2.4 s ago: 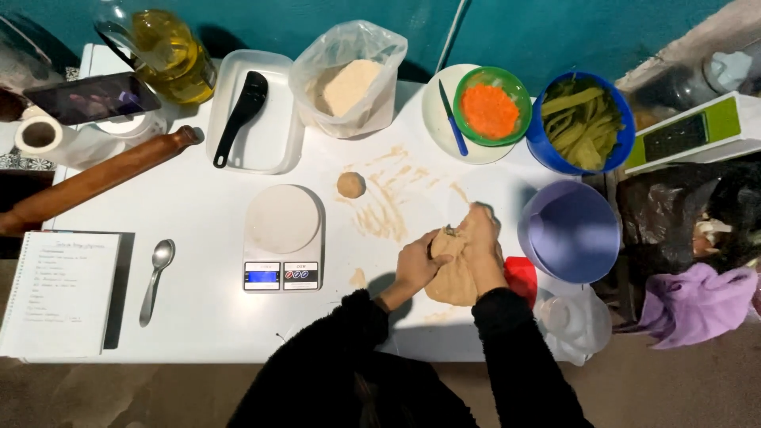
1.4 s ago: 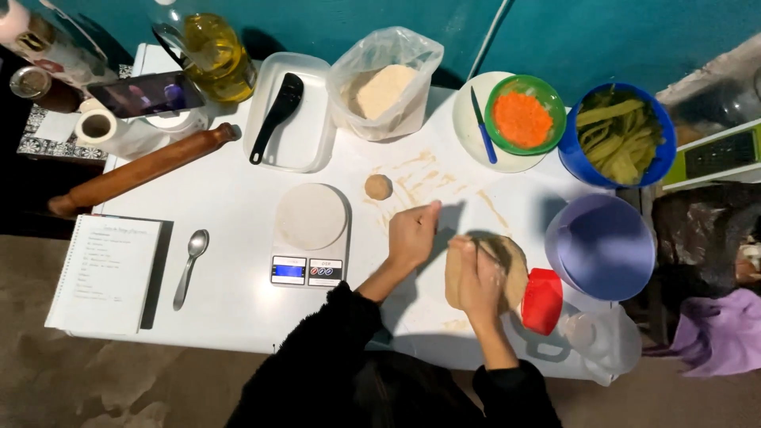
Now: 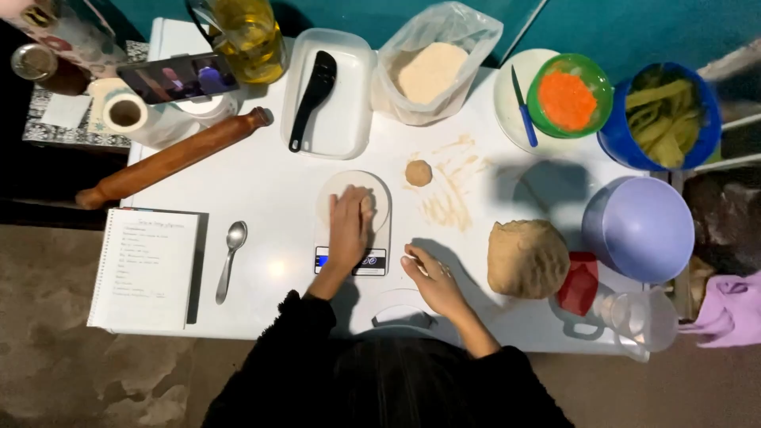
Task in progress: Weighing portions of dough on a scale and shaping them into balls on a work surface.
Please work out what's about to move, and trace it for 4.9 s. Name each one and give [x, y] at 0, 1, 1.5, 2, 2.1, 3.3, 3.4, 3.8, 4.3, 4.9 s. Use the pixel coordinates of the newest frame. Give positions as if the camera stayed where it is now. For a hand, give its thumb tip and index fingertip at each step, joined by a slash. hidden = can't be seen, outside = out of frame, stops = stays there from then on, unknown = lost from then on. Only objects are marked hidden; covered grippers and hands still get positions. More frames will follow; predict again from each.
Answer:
left hand: [370, 209]/[368, 191] [436, 305]/[438, 301] [438, 302]/[438, 299] [440, 301]/[440, 298] [440, 300]/[440, 298] [397, 303]/[398, 293] [398, 305]/[401, 294] [398, 310]/[402, 296] [400, 309]/[401, 295] [379, 197]/[371, 185]
right hand: [408, 260]/[410, 247] [499, 218]/[508, 220] [500, 233]/[509, 221] [519, 228]/[526, 220] [522, 225]/[527, 219] [415, 212]/[415, 217] [440, 223]/[441, 234] [470, 238]/[473, 245] [459, 238]/[464, 244] [420, 236]/[422, 233]

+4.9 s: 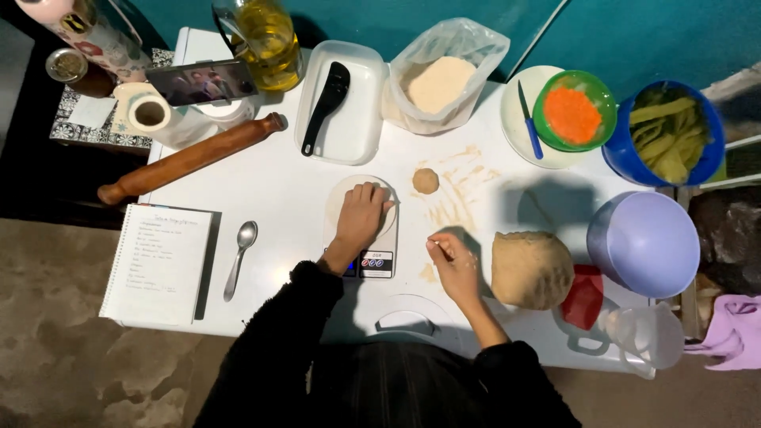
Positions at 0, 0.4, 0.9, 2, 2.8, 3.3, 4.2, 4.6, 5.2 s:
small dough ball: hidden hidden hidden [430, 270] [404, 240] [442, 173] stops
left hand: [391, 205]/[384, 193] [394, 227]/[399, 212] [434, 252]/[397, 241] [399, 216]/[451, 219] [377, 212]/[415, 236] [393, 242]/[419, 245] [410, 254]/[427, 257] [441, 266]/[447, 271] [504, 281]/[494, 265]
right hand: [430, 244]/[432, 242] [412, 217]/[419, 227] [485, 253]/[414, 252] [434, 298]/[438, 238] [460, 263]/[447, 230] [441, 185]/[439, 163] [480, 171]/[486, 139] [486, 258]/[496, 243] [487, 262]/[497, 252]

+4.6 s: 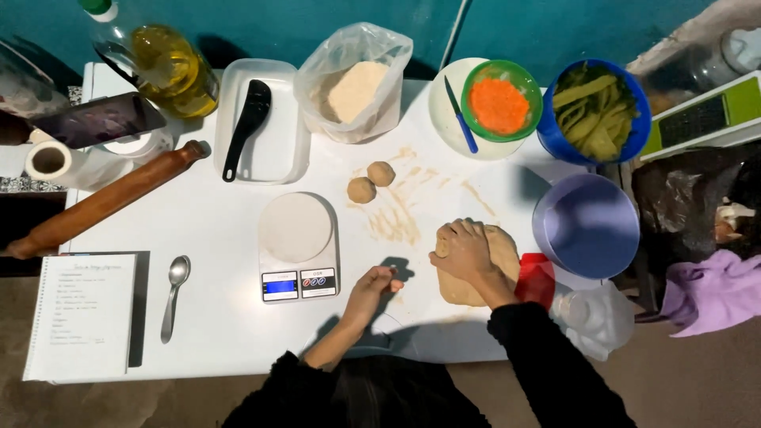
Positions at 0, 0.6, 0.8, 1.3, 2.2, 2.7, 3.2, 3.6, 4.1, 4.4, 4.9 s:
small dough ball: hidden hidden hidden [497, 195] [360, 226] [295, 223] [281, 230] [281, 230] [281, 230] [286, 237] [331, 225]
left hand: [387, 270]/[396, 274] [456, 276]/[446, 260] [455, 270]/[446, 264] [456, 265]/[441, 246] [315, 219]/[364, 208] [226, 252]/[259, 243] [199, 254]/[221, 243] [187, 258]/[213, 247] [195, 259]/[220, 248] [236, 243]/[244, 227] [305, 210]/[338, 217]
right hand: [432, 256]/[440, 239] [430, 260]/[440, 248] [423, 249]/[444, 245] [552, 186]/[514, 195] [331, 217]/[347, 209] [289, 235]/[294, 200] [302, 218]/[310, 187] [364, 227]/[370, 212] [305, 242]/[314, 218] [280, 243]/[288, 217] [324, 260]/[340, 215]

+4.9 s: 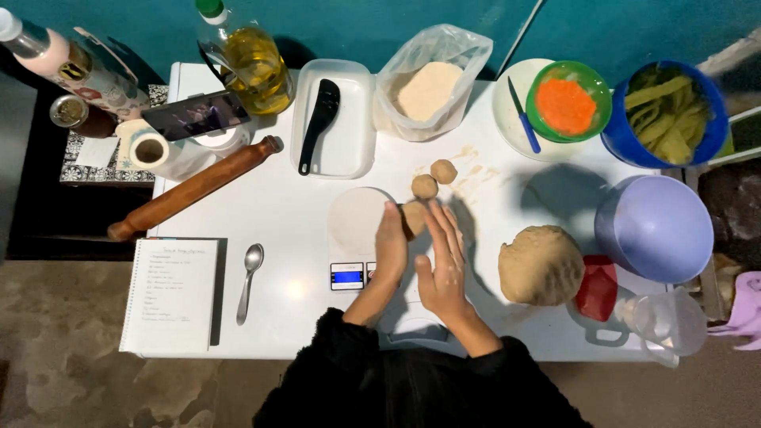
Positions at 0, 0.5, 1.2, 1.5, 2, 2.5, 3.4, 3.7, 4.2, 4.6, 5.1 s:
small dough ball: [413, 219] [449, 228] [478, 231] [490, 232] [455, 237] hidden hidden [451, 261] [454, 162] stops
red dough scraper: [598, 287] [598, 287] [598, 287] [598, 287] [598, 287] [598, 287] [598, 287] [598, 287] [598, 287] [598, 287] [582, 284]
left hand: [384, 204]/[411, 212] [443, 240]/[435, 213] [423, 220]/[468, 204] [462, 258]/[450, 209] [419, 198]/[461, 223] [410, 214]/[468, 203] [407, 230]/[455, 222] [396, 222]/[443, 207] [388, 253]/[409, 244] [395, 251]/[411, 245] [462, 268]/[461, 260]
right hand: [418, 250]/[429, 209] [459, 204]/[446, 218] [464, 233]/[474, 202] [541, 203]/[498, 216] [487, 250]/[485, 217] [448, 258]/[441, 233] [434, 249]/[433, 230] [450, 284]/[435, 246] [453, 167]/[452, 149] [511, 188]/[518, 160] [551, 296]/[582, 288]

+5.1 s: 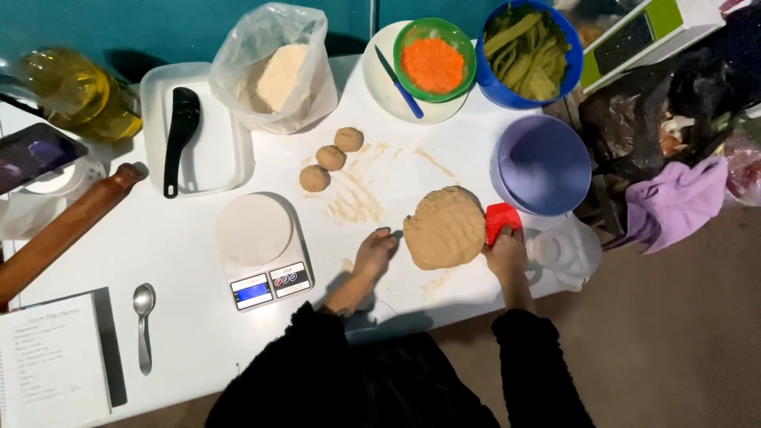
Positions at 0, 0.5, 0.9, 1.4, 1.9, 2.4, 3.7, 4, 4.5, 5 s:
large dough mass: [446, 227] [445, 228] [455, 216] [453, 217] [459, 215] [448, 215] stops
red dough scraper: [503, 224] [479, 214] [413, 206] [427, 218] [426, 220] [440, 229] [476, 214] [469, 225] stops
small dough lump: hidden hidden hidden hidden hidden [385, 257] [375, 250] [378, 248] [320, 270] [261, 235]
wedge of dough: hidden hidden hidden hidden hidden [413, 263] [401, 237] stops
left hand: [391, 241]/[390, 233] [430, 230]/[420, 231] [422, 231]/[414, 234] [418, 236]/[412, 233] [420, 236]/[408, 227] [401, 264]/[394, 243] [381, 250]/[372, 233] [371, 240]/[369, 230] [302, 255]/[316, 244] [222, 289]/[222, 281]
right hand: [481, 242]/[505, 227] [478, 225]/[496, 218] [421, 230]/[426, 207] [434, 228]/[447, 208] [432, 241]/[436, 231] [439, 238]/[451, 227] [488, 212]/[500, 203] [411, 234]/[408, 215] [316, 283]/[302, 244] [258, 259]/[244, 211]

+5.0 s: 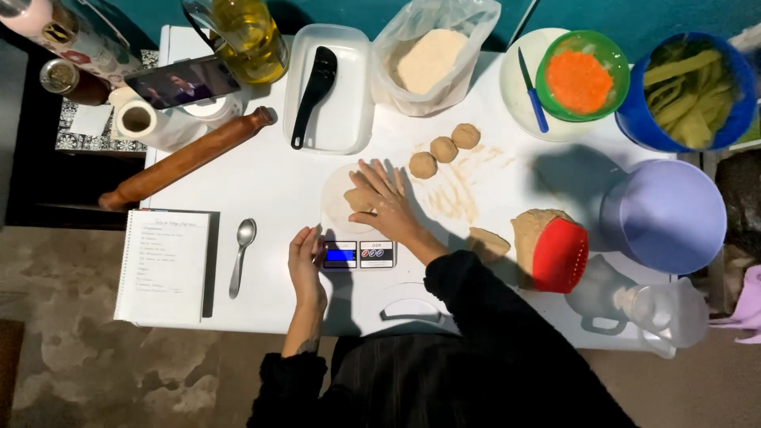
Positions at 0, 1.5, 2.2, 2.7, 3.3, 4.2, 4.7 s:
small dough lump: [359, 200] [370, 197] [377, 203] [376, 196] [375, 187] [362, 200] [362, 200]
left hand: [310, 236]/[309, 229] [271, 241]/[280, 231] [380, 216]/[374, 181] [377, 202]/[380, 186] [390, 210]/[365, 174] [436, 314]/[427, 309] [391, 247]/[388, 244]
right hand: [349, 220]/[353, 174] [442, 209]/[447, 193] [381, 204]/[386, 191] [384, 200]/[382, 197] [484, 245]/[487, 240] [455, 254]/[464, 252] [366, 212]/[373, 179]

